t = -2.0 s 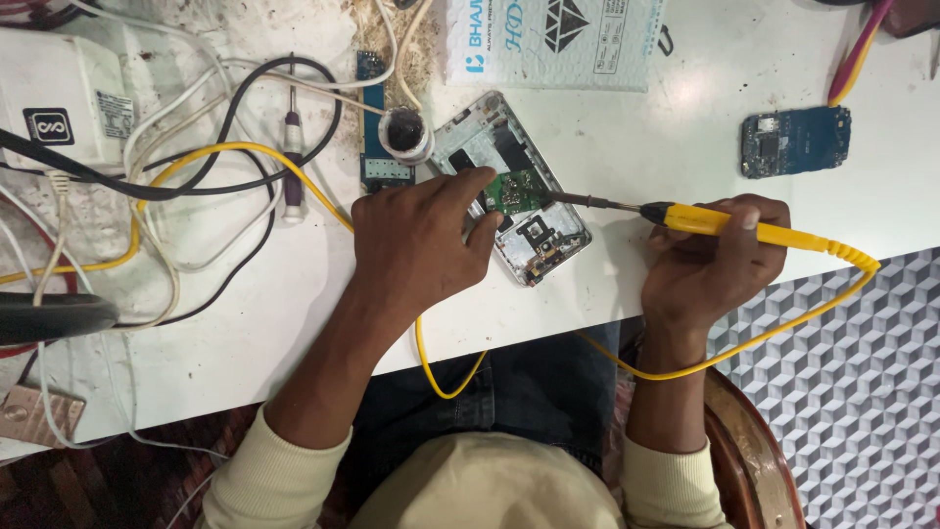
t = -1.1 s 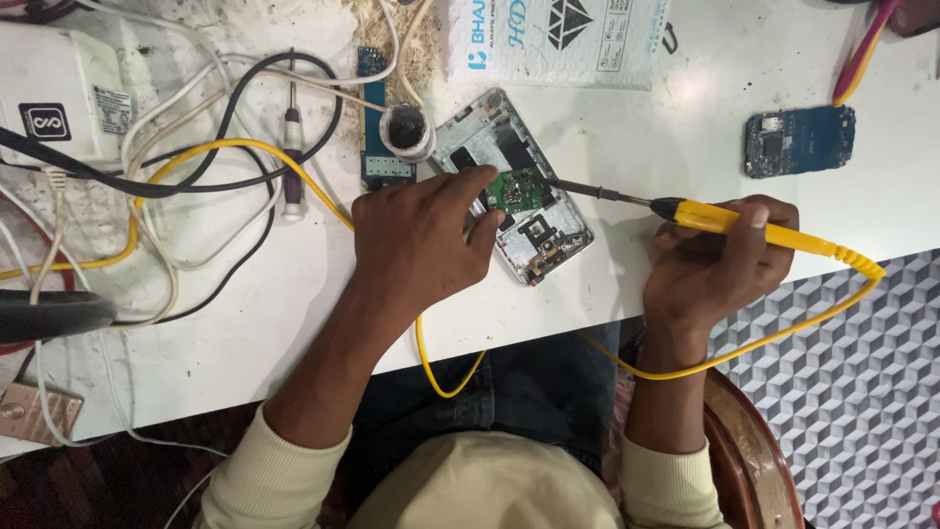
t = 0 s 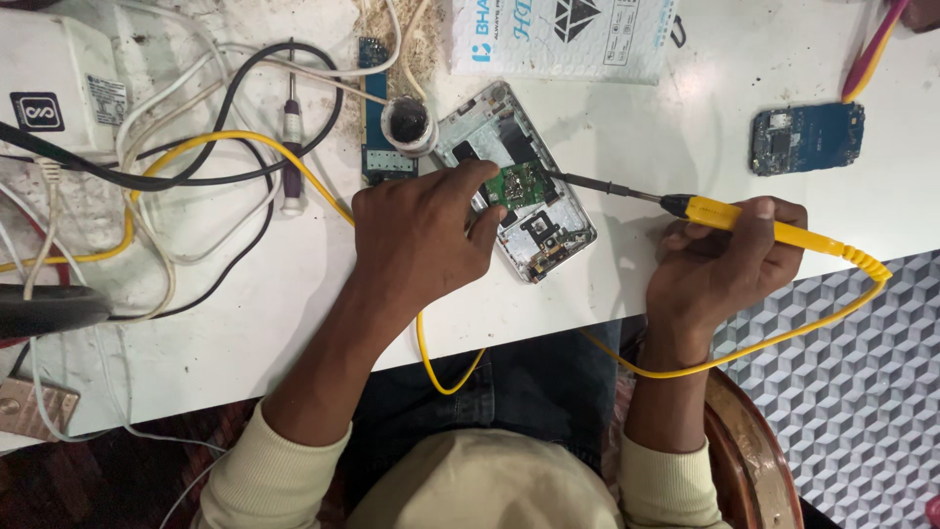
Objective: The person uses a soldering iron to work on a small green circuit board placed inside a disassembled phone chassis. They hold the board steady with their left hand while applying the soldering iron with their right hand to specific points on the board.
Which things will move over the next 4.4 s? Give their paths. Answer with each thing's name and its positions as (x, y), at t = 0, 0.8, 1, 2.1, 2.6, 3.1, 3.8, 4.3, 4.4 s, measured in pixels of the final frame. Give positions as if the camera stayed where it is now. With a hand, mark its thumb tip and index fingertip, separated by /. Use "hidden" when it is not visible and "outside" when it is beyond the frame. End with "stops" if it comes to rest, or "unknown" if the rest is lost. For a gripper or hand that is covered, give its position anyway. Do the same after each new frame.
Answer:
right hand: (769, 203)/(745, 214) (749, 222)/(747, 215) (752, 222)/(746, 216) (768, 183)/(740, 205) (784, 207)/(733, 225) (795, 228)/(748, 220) (778, 200)/(735, 220) stops

